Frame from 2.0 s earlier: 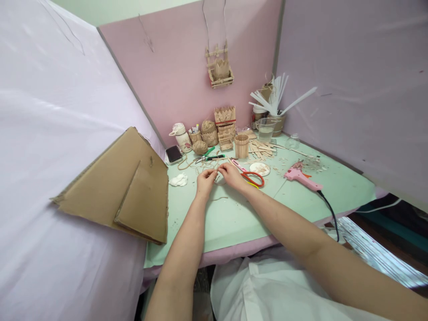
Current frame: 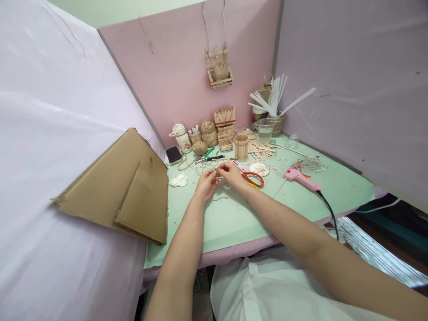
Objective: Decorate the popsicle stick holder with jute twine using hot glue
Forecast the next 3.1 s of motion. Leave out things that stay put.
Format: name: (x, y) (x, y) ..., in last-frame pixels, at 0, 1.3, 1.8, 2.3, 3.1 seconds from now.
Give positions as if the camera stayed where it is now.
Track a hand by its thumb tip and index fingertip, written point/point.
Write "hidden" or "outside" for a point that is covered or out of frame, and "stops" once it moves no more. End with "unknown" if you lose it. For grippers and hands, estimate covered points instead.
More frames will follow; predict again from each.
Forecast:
right hand: (218, 170)/(217, 171) (221, 164)/(223, 167) (220, 161)/(220, 169) (223, 162)/(224, 165) (219, 172)/(215, 173)

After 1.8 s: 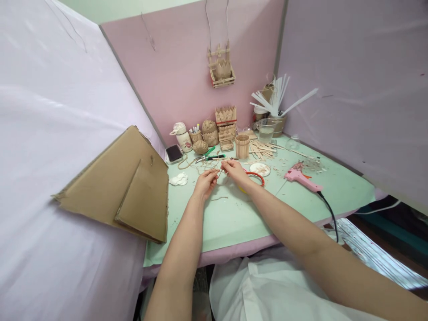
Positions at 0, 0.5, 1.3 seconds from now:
right hand: (221, 161)/(221, 168) (224, 162)/(225, 165) (220, 171)/(216, 172)

